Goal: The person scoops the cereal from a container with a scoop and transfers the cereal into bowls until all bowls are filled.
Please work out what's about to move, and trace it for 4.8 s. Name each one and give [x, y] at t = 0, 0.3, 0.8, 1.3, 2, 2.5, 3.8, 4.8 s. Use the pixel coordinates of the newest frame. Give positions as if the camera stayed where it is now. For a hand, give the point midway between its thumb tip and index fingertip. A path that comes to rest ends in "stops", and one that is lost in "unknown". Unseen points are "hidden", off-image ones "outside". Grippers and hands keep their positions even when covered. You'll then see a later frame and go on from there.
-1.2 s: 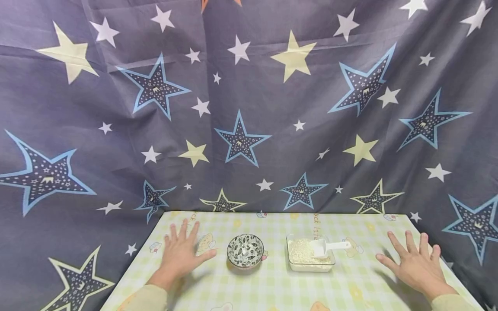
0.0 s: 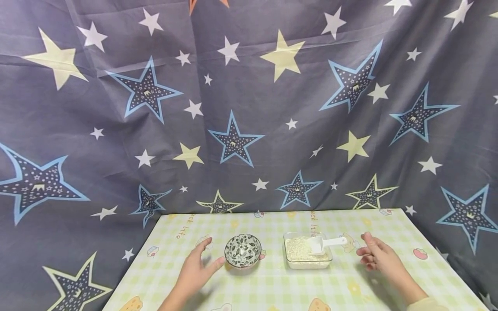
left hand: [213, 245] [232, 246] [265, 249] [280, 249] [283, 248] [284, 244] [284, 243] [258, 230]
right hand: [356, 233] [339, 236] [332, 238] [327, 234] [325, 232] [325, 234] [336, 235] [336, 232]

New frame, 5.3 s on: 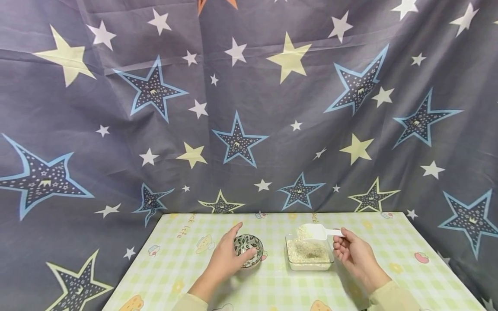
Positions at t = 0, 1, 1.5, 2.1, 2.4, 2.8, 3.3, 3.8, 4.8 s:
white plastic scoop: [320, 232] [280, 231] [267, 240] [261, 243] [258, 245] [256, 248] [257, 245] [274, 235] [330, 235]
left hand: [243, 233] [235, 248] [235, 248] [235, 249] [235, 248] [235, 248] [236, 249] [238, 245] [275, 240]
right hand: [333, 228] [292, 224] [278, 229] [265, 234] [258, 243] [256, 253] [259, 247] [281, 226] [339, 224]

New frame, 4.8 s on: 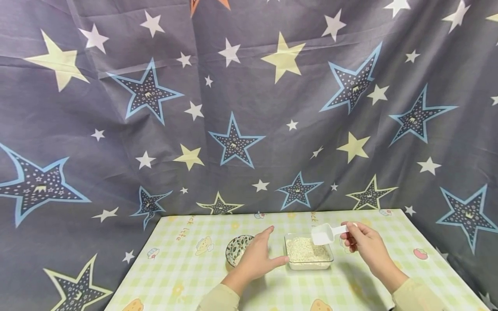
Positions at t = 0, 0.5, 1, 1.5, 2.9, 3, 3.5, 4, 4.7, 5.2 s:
white plastic scoop: [328, 233] [326, 238] [326, 240] [325, 244] [319, 248] [321, 247] [329, 237] [327, 234] [318, 231] [297, 229]
left hand: [274, 240] [282, 242] [284, 243] [285, 244] [285, 244] [285, 244] [285, 244] [285, 244] [251, 237] [235, 247]
right hand: [337, 222] [334, 226] [333, 228] [329, 230] [328, 243] [331, 243] [340, 238] [340, 234] [332, 231] [310, 227]

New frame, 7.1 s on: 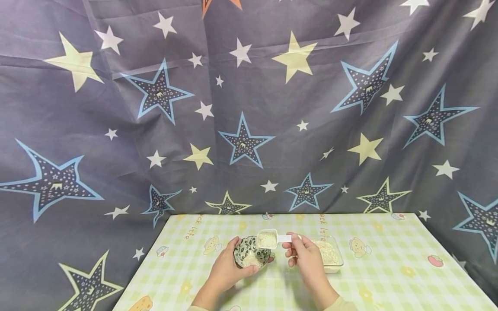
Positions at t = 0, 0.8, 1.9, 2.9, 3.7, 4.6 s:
white plastic scoop: [273, 238] [273, 237] [270, 237] [303, 233] [335, 238] [335, 239]
left hand: [242, 250] [242, 250] [243, 250] [244, 249] [278, 244] [288, 245]
right hand: [283, 233] [278, 231] [272, 238] [315, 229] [342, 231] [338, 230]

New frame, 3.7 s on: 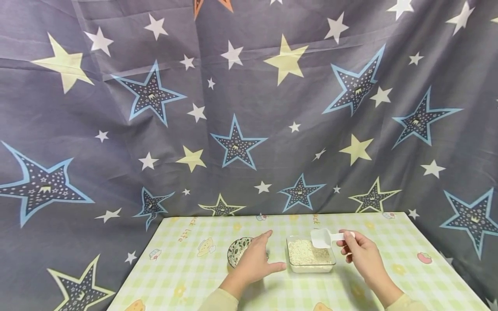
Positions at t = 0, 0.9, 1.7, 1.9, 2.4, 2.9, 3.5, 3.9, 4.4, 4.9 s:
white plastic scoop: [327, 238] [327, 238] [325, 240] [324, 241] [320, 247] [320, 249] [320, 248] [324, 245] [325, 242] [325, 239]
left hand: [272, 245] [281, 245] [285, 246] stops
right hand: [334, 230] [330, 230] [325, 231] [325, 231] [326, 236] [326, 242] [328, 244] [336, 243] [338, 241] [338, 239]

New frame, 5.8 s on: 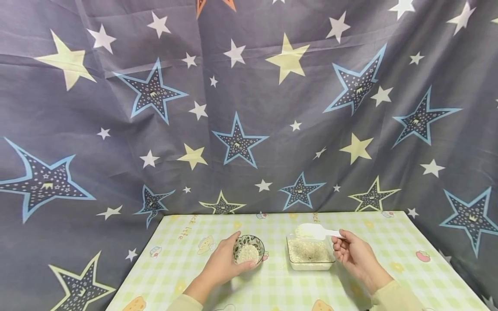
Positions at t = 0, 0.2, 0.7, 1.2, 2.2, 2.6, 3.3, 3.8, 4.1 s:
white plastic scoop: [318, 232] [313, 231] [299, 231] [287, 233] [265, 238] [260, 242] [254, 248] [269, 241] [281, 235]
right hand: [331, 230] [325, 229] [312, 227] [299, 228] [275, 228] [263, 234] [254, 253] [270, 238] [294, 228]

